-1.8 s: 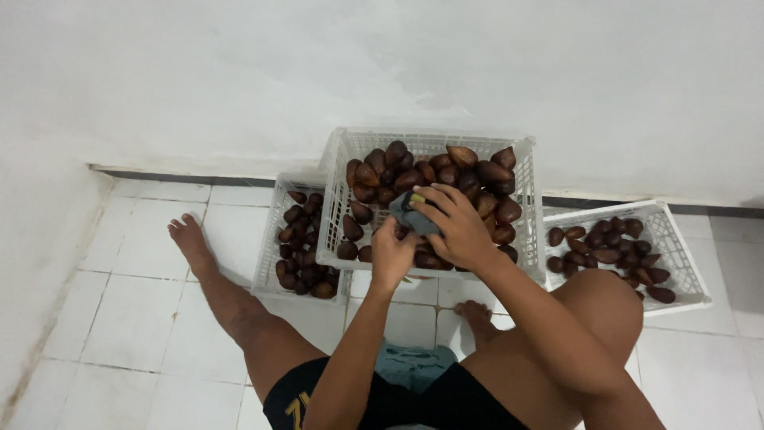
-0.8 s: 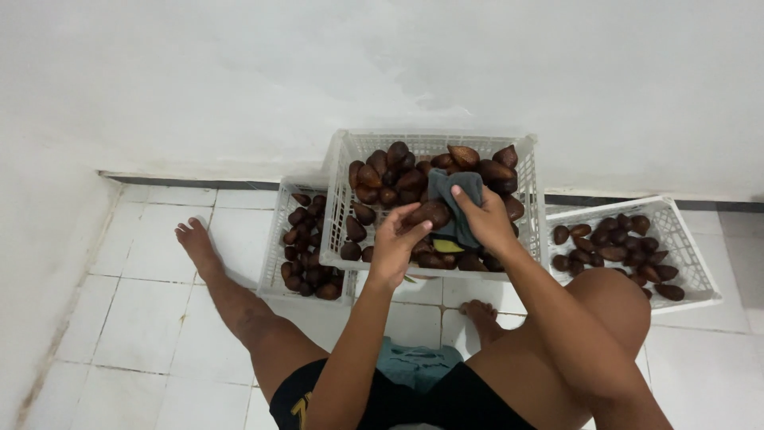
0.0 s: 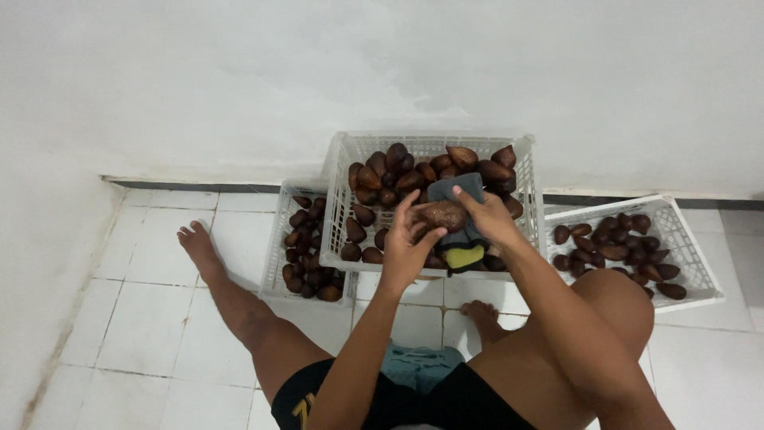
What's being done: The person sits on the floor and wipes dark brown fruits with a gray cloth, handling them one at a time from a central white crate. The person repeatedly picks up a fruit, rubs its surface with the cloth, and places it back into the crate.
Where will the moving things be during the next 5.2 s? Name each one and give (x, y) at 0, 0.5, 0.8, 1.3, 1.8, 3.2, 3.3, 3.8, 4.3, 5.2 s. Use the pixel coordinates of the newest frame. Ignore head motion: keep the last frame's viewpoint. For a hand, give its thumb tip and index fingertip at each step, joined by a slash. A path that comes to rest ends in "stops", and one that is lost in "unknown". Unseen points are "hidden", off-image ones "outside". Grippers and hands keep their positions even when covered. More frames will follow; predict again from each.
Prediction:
gray and yellow cloth: (460, 215) (473, 194) (461, 203) (490, 200) (432, 224) (437, 239) (437, 232) (432, 224) (455, 239) (468, 211)
dark brown salak fruit: (442, 216) (431, 213) (453, 225) (457, 236) (428, 242) (420, 228) (419, 227) (415, 237) (435, 232) (438, 237)
left hand: (443, 227)/(418, 192) (438, 220)/(422, 193) (458, 237)/(442, 221) (463, 245)/(439, 233) (443, 240)/(440, 235) (423, 240)/(415, 210) (420, 237)/(414, 213) (432, 243)/(420, 232) (427, 236)/(424, 227) (443, 247)/(433, 223)
right hand: (454, 186)/(453, 203) (477, 178)/(475, 179) (481, 171)/(461, 181) (523, 155)/(502, 168) (425, 227)/(438, 219) (435, 196)/(418, 219) (437, 191)/(427, 213) (427, 226)/(421, 202) (453, 196)/(447, 213) (465, 196)/(464, 205)

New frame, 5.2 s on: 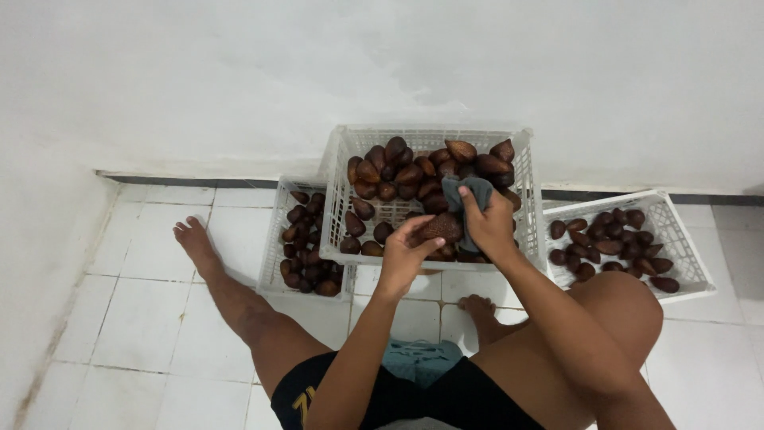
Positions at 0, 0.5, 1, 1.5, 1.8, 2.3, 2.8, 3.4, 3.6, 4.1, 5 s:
gray and yellow cloth: (469, 203) (446, 212) (461, 202) (438, 223) (422, 237) (345, 301) (310, 264) (319, 250) (310, 259) (335, 282) (534, 131)
dark brown salak fruit: (439, 229) (435, 236) (428, 216) (405, 228) (388, 241) (325, 285) (298, 252) hidden hidden hidden hidden
left hand: (444, 239)/(434, 216) (444, 240)/(442, 229) (424, 229)/(414, 209) (386, 239)/(381, 229) (358, 252)/(356, 240) (266, 229)/(281, 235) (229, 202)/(229, 196) (241, 205)/(239, 199) (244, 212)/(253, 210) (263, 236)/(269, 228) (383, 219)/(373, 196)
right hand: (466, 188)/(465, 198) (443, 204)/(440, 208) (464, 189)/(468, 190) (422, 227)/(430, 211) (412, 248)/(420, 232) (335, 287)/(340, 273) (291, 245)/(323, 252) (304, 242)/(327, 246) (295, 249)/(318, 248) (336, 275)/(331, 262) (555, 120)/(549, 122)

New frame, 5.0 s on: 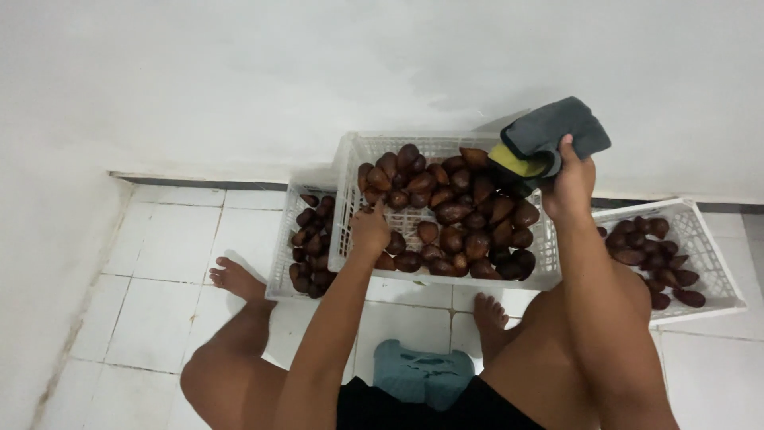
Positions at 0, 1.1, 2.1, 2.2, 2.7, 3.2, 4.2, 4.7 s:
gray and yellow cloth: (547, 141) (452, 187) (483, 181) (464, 196) (446, 215) (443, 227) (443, 211) (454, 200)
dark brown salak fruit: (370, 211) (428, 221) (426, 220) (427, 218) (423, 225) (426, 227) (435, 231) (436, 226)
left hand: (389, 228)/(378, 204) (434, 229)/(426, 208) (428, 236)/(424, 216) (426, 231)/(421, 214) (435, 230)/(418, 214) (440, 232)/(422, 223) (432, 234)/(435, 225) (425, 231)/(430, 221)
right hand: (570, 130)/(564, 131) (447, 203)/(455, 175) (491, 134)/(493, 171) (475, 162)/(475, 188) (443, 195)/(445, 201) (434, 197)/(439, 214) (443, 186)/(442, 208) (453, 174)/(460, 185)

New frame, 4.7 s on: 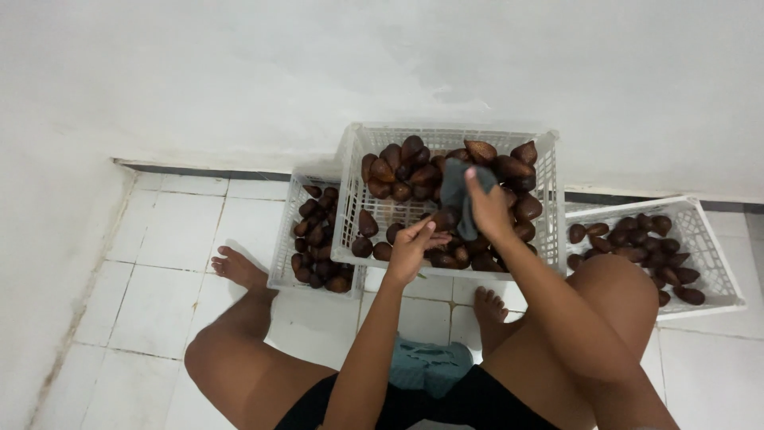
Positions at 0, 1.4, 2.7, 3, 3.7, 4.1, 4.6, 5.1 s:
gray and yellow cloth: (462, 193) (469, 192) (444, 217) (464, 202) (458, 217) (449, 221) (439, 211) (460, 208)
dark brown salak fruit: (443, 220) (433, 219) (431, 227) (435, 215) (441, 230) (430, 218) (429, 229) (433, 214)
left hand: (432, 225)/(436, 215) (434, 224)/(429, 221) (441, 232)/(434, 222) (440, 226)/(433, 223) (451, 236)/(442, 219) (437, 220)/(428, 219) (436, 232)/(439, 220) (436, 223)/(424, 210)
right hand: (463, 167)/(468, 179) (482, 154)/(490, 178) (430, 204)/(439, 203) (461, 179)/(461, 188) (441, 192)/(450, 213) (441, 211)/(448, 209) (433, 216)/(435, 202) (464, 181)/(459, 196)

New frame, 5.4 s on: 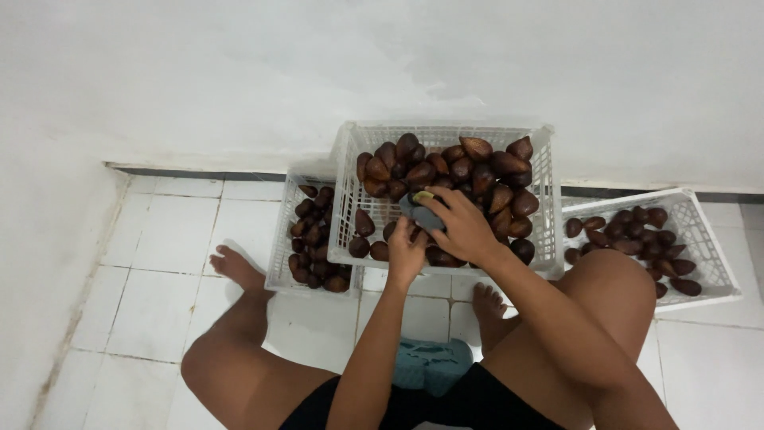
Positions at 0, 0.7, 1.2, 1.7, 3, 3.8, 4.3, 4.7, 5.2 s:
gray and yellow cloth: (421, 211) (455, 193) (431, 213) (450, 213) (428, 214) (457, 189) (452, 200) (422, 221) (456, 215)
dark brown salak fruit: (417, 231) (428, 213) (416, 222) (436, 228) (424, 232) (428, 209) (419, 208) (430, 217) (443, 228)
left hand: (428, 227)/(424, 212) (429, 221)/(422, 215) (426, 224)/(417, 216) (440, 238)/(438, 222) (434, 235)/(431, 221) (431, 221)/(428, 218) (428, 215)/(416, 215) (426, 234)/(427, 245) (448, 235)/(445, 215)
right hand: (436, 223)/(420, 199) (458, 172)/(457, 183) (431, 224)/(429, 197) (445, 191)/(451, 217) (430, 223)/(426, 203) (463, 163)/(464, 183) (458, 198)/(451, 195) (437, 237)/(417, 211) (439, 187)/(455, 218)

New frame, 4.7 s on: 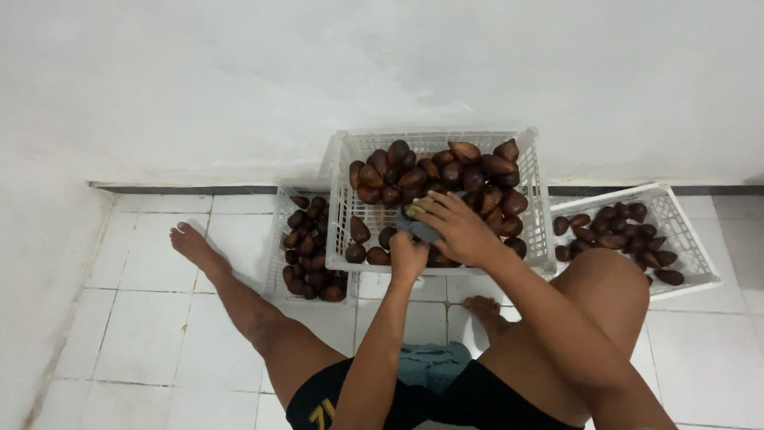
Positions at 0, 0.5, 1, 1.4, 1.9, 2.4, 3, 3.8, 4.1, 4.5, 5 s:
gray and yellow cloth: (418, 222) (450, 215) (469, 180) (427, 207) (453, 202) (455, 191) (442, 211) (432, 213) (445, 205) (458, 191) (462, 190)
dark brown salak fruit: (424, 218) (438, 228) (427, 218) (424, 227) (431, 217) (417, 212) (429, 218) (422, 222) (428, 223) (429, 215) (426, 214)
left hand: (422, 236)/(423, 247) (443, 235)/(439, 215) (432, 225)/(422, 218) (431, 232)/(429, 227) (434, 224)/(428, 207) (426, 218)/(408, 210) (433, 224)/(423, 210) (425, 233)/(418, 217) (436, 231)/(421, 217) (427, 221)/(419, 210) (419, 221)/(420, 216)
right hand: (433, 237)/(413, 212) (433, 189)/(449, 219) (474, 174)/(472, 179) (426, 214)/(428, 199) (450, 177)/(451, 199) (457, 173)/(455, 176) (439, 183)/(438, 199) (420, 198)/(425, 203) (436, 187)/(449, 216) (466, 173)/(461, 182) (458, 175)/(462, 174)

